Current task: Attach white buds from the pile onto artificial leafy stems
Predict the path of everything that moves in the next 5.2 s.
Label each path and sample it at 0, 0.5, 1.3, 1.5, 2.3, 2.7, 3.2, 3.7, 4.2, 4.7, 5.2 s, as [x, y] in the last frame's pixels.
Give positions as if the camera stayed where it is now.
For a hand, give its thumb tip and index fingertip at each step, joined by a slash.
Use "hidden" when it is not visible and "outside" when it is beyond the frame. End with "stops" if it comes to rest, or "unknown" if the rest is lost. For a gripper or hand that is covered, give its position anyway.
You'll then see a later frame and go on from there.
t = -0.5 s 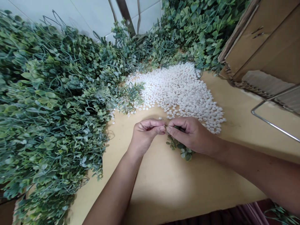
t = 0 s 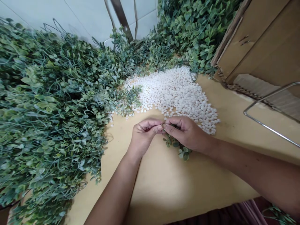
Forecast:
green leafy stem: [177, 143] [176, 131] [170, 136] [175, 136] [190, 140] [179, 140] [175, 139] stops
small white bud: hidden hidden hidden hidden hidden [156, 120] [159, 122] [162, 125] [162, 125] [163, 125] hidden
left hand: [167, 128]/[163, 124] [174, 131]/[172, 128] [165, 130]/[162, 123] [165, 130]/[163, 122] [156, 121]/[160, 120] [159, 122]/[157, 115] [166, 126]/[164, 121] [166, 127]/[163, 123] [167, 126]/[163, 122] [168, 126]/[164, 123] [173, 126]/[167, 124]
right hand: [160, 128]/[167, 136] [177, 113]/[174, 120] [163, 132]/[165, 133] [161, 133]/[161, 134] [171, 123]/[183, 133] [168, 126]/[171, 135] [167, 127]/[166, 134] [168, 127]/[166, 133] [168, 127]/[168, 133] stops

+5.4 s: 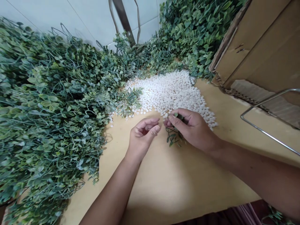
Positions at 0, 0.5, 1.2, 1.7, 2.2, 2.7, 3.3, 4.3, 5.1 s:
green leafy stem: [175, 133] [176, 127] [176, 147] [166, 159] [179, 159] [185, 154] [181, 155] stops
left hand: [165, 128]/[159, 122] [166, 126]/[162, 128] [169, 144]/[161, 125] [163, 137]/[162, 121] [155, 121]/[153, 119] [162, 112]/[163, 112] [162, 130]/[159, 127] [168, 133]/[162, 128] [169, 133]/[163, 129]
right hand: [168, 117]/[168, 123] [174, 113]/[174, 118] [160, 142]/[163, 141] [160, 139]/[165, 141] [164, 131]/[170, 138] [164, 129]/[172, 136] [162, 131]/[166, 140] [166, 132]/[172, 138] [167, 133]/[174, 138]

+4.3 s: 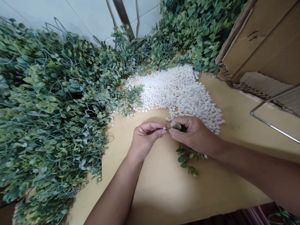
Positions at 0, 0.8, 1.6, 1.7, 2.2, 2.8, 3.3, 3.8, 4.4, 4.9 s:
green leafy stem: [187, 155] [187, 155] [185, 153] [184, 153] [182, 150] [180, 150] hidden hidden hidden hidden
green leafy stem: [134, 94] [134, 94] [134, 94] [134, 94] [134, 94] [134, 94] [134, 94] [134, 94] [131, 83] [168, 127]
left hand: [172, 132]/[166, 127] [173, 132]/[166, 128] [173, 132]/[167, 130] [173, 132]/[167, 130] [168, 128]/[166, 125] [171, 128]/[167, 128] [163, 121]/[164, 123] [167, 125]/[168, 129] [164, 122]/[165, 124] [166, 134]/[165, 128]

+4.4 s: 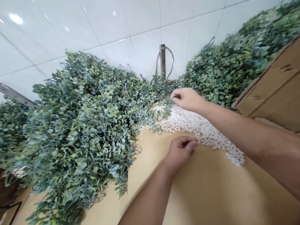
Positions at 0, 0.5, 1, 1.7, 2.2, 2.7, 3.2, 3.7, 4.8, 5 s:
green leafy stem: [166, 108] [198, 148] [197, 145] [199, 145] [198, 153] [198, 156] stops
small white bud: hidden [200, 157] [199, 149] [194, 143] [191, 139] [194, 141] hidden hidden [197, 145] [196, 144]
left hand: [200, 141]/[198, 144] [209, 148]/[201, 146] [208, 144]/[198, 143] [199, 147]/[200, 147] [198, 141]/[191, 137] [197, 142]/[196, 139] [201, 143]/[196, 142] [204, 148]/[198, 144] [202, 145]/[197, 143] [201, 146]/[196, 144]
right hand: [174, 99]/[171, 102] [209, 155]/[205, 152] [202, 145]/[199, 145] [207, 144]/[208, 149] [201, 145]/[203, 151] [201, 148]/[210, 159] [201, 149]/[208, 159] [201, 150]/[210, 159] stops

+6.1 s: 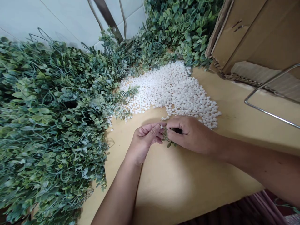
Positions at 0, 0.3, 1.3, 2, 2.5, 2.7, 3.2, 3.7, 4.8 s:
green leafy stem: [169, 136] [169, 136] [168, 130] [165, 136] [173, 146] [174, 147] [174, 139] [172, 135] [172, 133]
left hand: [165, 127]/[167, 126] [168, 128]/[167, 126] [172, 135]/[167, 135] [167, 129]/[161, 127] [158, 120]/[159, 115] [163, 121]/[167, 118] [164, 127]/[162, 121] [163, 125]/[161, 123] [163, 123]/[160, 122]
right hand: [169, 132]/[173, 141] [168, 133]/[167, 140] [165, 126]/[166, 132] [161, 135]/[161, 129] [162, 138]/[168, 146] [162, 140]/[173, 147] [166, 128]/[168, 138] [165, 125]/[166, 133] [167, 124]/[170, 130]

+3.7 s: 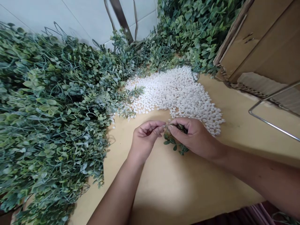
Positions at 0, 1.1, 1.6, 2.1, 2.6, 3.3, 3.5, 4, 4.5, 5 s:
green leafy stem: [175, 138] [175, 136] [175, 134] [176, 134] [178, 134] [197, 126] [194, 132] [176, 135] [202, 137] [183, 141]
left hand: [167, 127]/[165, 125] [167, 125]/[163, 124] [170, 124]/[166, 122] [171, 125]/[165, 123] [171, 124]/[167, 122] [184, 141]/[190, 135] [180, 136]/[177, 132] [178, 134]/[171, 131] [171, 129]/[177, 126] [168, 129]/[166, 127]
right hand: [168, 127]/[169, 135] [170, 126]/[173, 133] [172, 125]/[175, 131] [172, 125]/[174, 131] [170, 123]/[171, 129] [189, 103]/[189, 104] [210, 114]/[199, 136] [170, 135]/[166, 130] [186, 116]/[193, 126] [170, 134]/[174, 139]

